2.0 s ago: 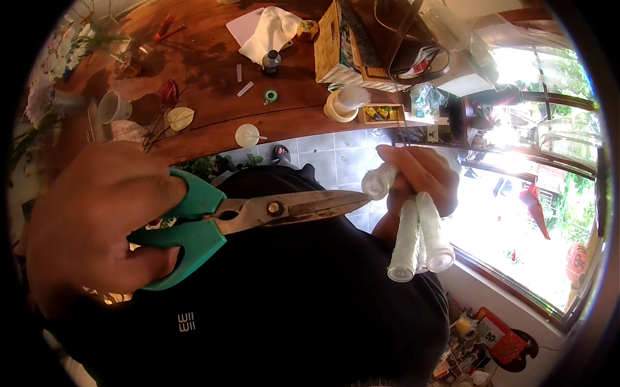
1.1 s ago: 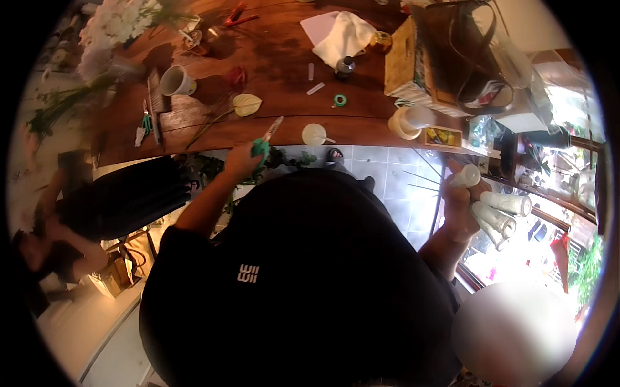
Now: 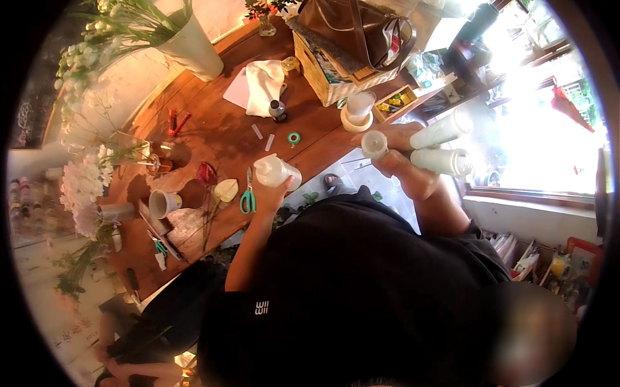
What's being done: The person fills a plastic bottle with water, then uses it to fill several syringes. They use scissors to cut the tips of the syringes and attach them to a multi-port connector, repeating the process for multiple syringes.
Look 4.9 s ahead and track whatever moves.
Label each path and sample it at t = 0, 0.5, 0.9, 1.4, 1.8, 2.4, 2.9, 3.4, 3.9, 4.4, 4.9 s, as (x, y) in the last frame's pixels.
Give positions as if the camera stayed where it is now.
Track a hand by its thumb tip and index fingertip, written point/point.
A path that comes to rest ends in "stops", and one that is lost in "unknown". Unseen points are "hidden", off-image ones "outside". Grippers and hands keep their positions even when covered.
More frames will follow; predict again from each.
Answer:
plastic squeeze bottle with curved spout: (275, 172) (263, 199) (256, 187) (243, 180) (230, 186) (226, 193) (230, 192) (246, 188) (256, 189) (283, 168) (282, 178)
bunch of plastic tubes on wires: (443, 148) (444, 164) (438, 160) (424, 134) (410, 122) (413, 122) (420, 125) (440, 131) (408, 129) (407, 91) (386, 103)
single plastic tube on wire: (374, 145) (365, 154) (364, 134) (355, 133) (345, 130) (344, 133) (353, 133) (366, 138) (366, 167) (368, 118) (347, 126)
left hand: (294, 177)/(273, 158) (302, 215)/(264, 163) (294, 203)/(259, 153) (280, 199)/(253, 150) (271, 204)/(243, 153) (270, 210)/(236, 160) (278, 210)/(244, 162) (305, 212)/(269, 155) (279, 212)/(253, 173) (295, 170)/(274, 165) (291, 182)/(261, 172)
right hand: (384, 155)/(360, 137) (378, 159)/(353, 134) (380, 150)/(363, 127) (391, 139)/(377, 129) (387, 141)/(369, 128) (386, 143)/(366, 130) (393, 147)/(366, 134) (393, 146)/(366, 138) (382, 160)/(366, 160) (382, 123)/(352, 133) (359, 125)/(351, 138)

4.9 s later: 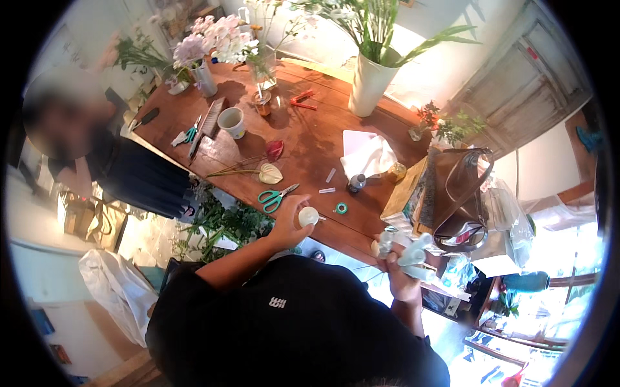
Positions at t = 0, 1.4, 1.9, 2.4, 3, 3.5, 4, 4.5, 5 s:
plastic squeeze bottle with curved spout: (308, 217) (306, 216) (306, 216) (306, 216) (311, 200) (293, 183) (272, 193) (261, 195) (254, 200)
bunch of plastic tubes on wires: (417, 259) (361, 185) (372, 174) (388, 200) (411, 241) (399, 253) (376, 267) (365, 279) (362, 289)
single plastic tube on wire: (385, 244) (189, 124) hidden hidden hidden hidden hidden hidden hidden
single plastic tube on wire: hidden hidden hidden hidden (383, 206) (368, 203) (362, 207) (355, 213) (348, 216)
left hand: (312, 227)/(308, 199) (202, 119)/(200, 118) (206, 131)/(202, 130) (276, 210)/(278, 191) (315, 216)/(317, 194) (295, 214)/(309, 172) (272, 225)/(287, 184) (267, 227)/(280, 181) (262, 229)/(273, 181)
right hand: (390, 251)/(377, 251) (327, 184)/(348, 176) (344, 188)/(349, 179) (364, 198)/(364, 182) (383, 220)/(375, 210) (369, 219)/(373, 203) (371, 227)/(386, 205) (363, 233)/(383, 210) (357, 236)/(386, 239)

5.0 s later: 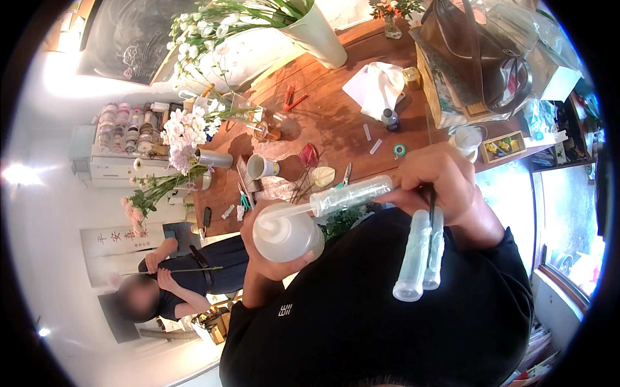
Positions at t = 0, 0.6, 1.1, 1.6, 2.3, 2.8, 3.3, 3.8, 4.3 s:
plastic squeeze bottle with curved spout: (288, 233) (258, 234) (255, 300) (246, 314) (227, 313) (216, 323) (333, 215) (363, 192) (358, 194)
bunch of plastic tubes on wires: (419, 256) (339, 87) (331, 221) (255, 213) (247, 213) (287, 223) (422, 174) (437, 169) (406, 157)
single plastic tube on wire: (351, 195) (276, 165) (247, 262) (230, 274) (229, 275) (240, 264) (362, 169) (383, 167) (355, 164)
left hand: (308, 252)/(289, 207) (277, 251)/(243, 203) (284, 304)/(240, 276) (273, 314)/(245, 298) (264, 311)/(238, 290) (262, 320)/(241, 291) (361, 211)/(341, 195) (381, 193)/(365, 181) (349, 202)/(339, 196)
right hand: (381, 203)/(408, 184) (319, 162)/(305, 160) (298, 251)/(281, 246) (257, 266)/(255, 258) (240, 266)/(241, 263) (257, 256)/(245, 251) (376, 188)/(361, 184) (403, 176)/(389, 187) (366, 183)/(362, 176)

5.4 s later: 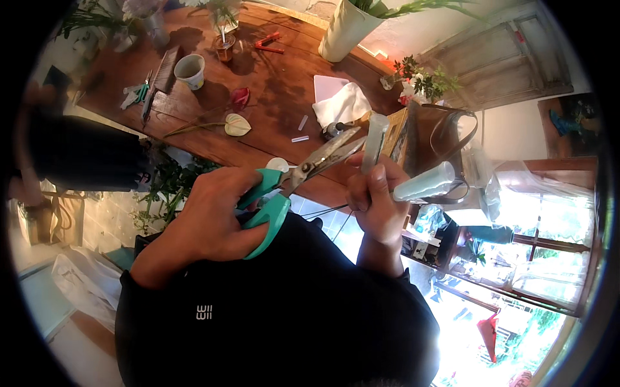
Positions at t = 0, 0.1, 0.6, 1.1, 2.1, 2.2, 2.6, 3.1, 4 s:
green-handled scissors: (289, 182) (295, 186) (292, 200) (294, 206) (309, 200) (297, 194) (309, 198) stops
bunch of plastic tubes on wires: (424, 184) (424, 188) (424, 201) (422, 205) (429, 201) (406, 203) (429, 205) (428, 213) (415, 227)
single plastic tube on wire: (374, 141) (375, 145) (371, 153) (369, 152) (365, 155) (338, 153) (371, 154) (370, 160) (369, 153)
left hand: (271, 217)/(261, 191) (274, 219)/(262, 195) (276, 231)/(257, 215) (282, 238)/(261, 226) (289, 238)/(298, 209) (283, 225)/(286, 193) (286, 229)/(274, 204) (289, 233)/(274, 210) (291, 229)/(278, 211)
right hand: (379, 164)/(348, 160) (379, 168)/(348, 160) (364, 179)/(348, 169) (357, 177)/(341, 173) (353, 188)/(327, 179) (335, 184)/(317, 177) (368, 188)/(336, 181) (366, 194)/(335, 185) (355, 181)/(347, 207)

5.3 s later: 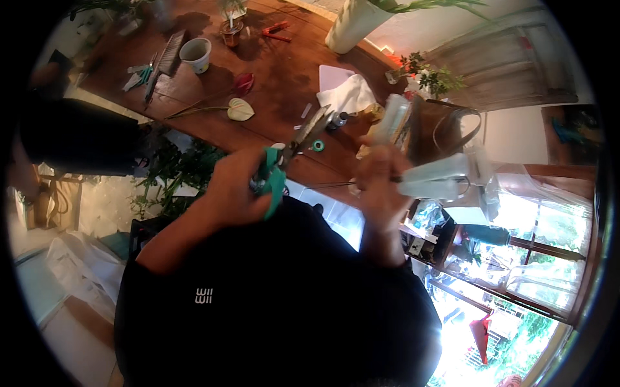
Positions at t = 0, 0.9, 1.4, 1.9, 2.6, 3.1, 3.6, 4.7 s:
green-handled scissors: (283, 160) (263, 141) stops
plastic squeeze bottle with curved spout: hidden (279, 155) (252, 160) (229, 202) (234, 207) (226, 204) (232, 201) (229, 208)
bunch of plastic tubes on wires: (433, 178) (418, 186) (404, 183) (408, 197) (397, 233) (375, 247) (383, 251) (398, 264)
single plastic tube on wire: (390, 120) (385, 168) (362, 171) (351, 182) (361, 196) (364, 190) (372, 191) (385, 202)
left hand: (275, 183)/(269, 160) (282, 169)/(282, 147) (269, 194)/(267, 139) (253, 236)/(250, 174) (252, 241)/(251, 178) (246, 240)/(239, 175) (251, 241)/(246, 170) (241, 243)/(239, 179)
right hand: (380, 147)/(361, 141) (387, 180)/(374, 199) (360, 184)/(347, 167) (363, 195)/(336, 173) (349, 213)/(362, 185) (350, 203)/(379, 169) (353, 206)/(390, 169) (354, 217)/(423, 209)

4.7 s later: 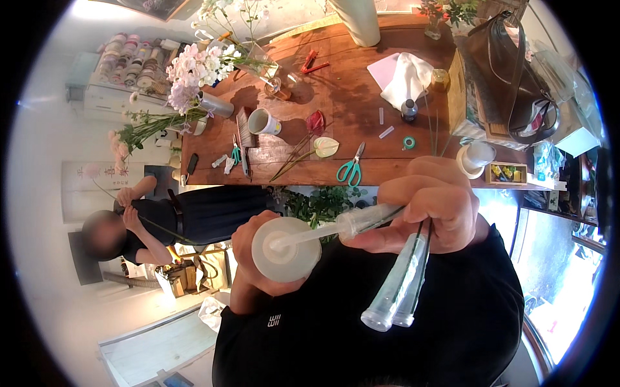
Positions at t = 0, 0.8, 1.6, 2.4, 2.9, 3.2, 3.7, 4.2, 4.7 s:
plastic squeeze bottle with curved spout: (286, 250) (287, 248) (290, 247) (293, 247) (335, 203) (384, 173) (381, 163) stops
bunch of plastic tubes on wires: (399, 281) (402, 278) (410, 277) (456, 268) (560, 203) (557, 186) (463, 175) (341, 142) (396, 152)
single plastic tube on wire: (366, 219) (367, 215) (372, 214) (385, 222) (514, 228) (524, 212) (415, 184) (189, 189) (191, 155)
left hand: (305, 272)/(282, 228) (305, 268)/(282, 224) (310, 270)/(287, 222) (313, 269)/(297, 224) (351, 232)/(341, 185) (395, 185)/(384, 166) (383, 181)/(361, 148) (177, 197)/(175, 184) (187, 158)/(185, 158)
right hand: (350, 239)/(413, 211) (351, 235)/(414, 202) (356, 236)/(416, 200) (373, 250)/(418, 198) (520, 239)/(493, 210) (530, 220)/(507, 204) (422, 174)/(409, 173) (317, 140)/(310, 130) (365, 143)/(357, 132)

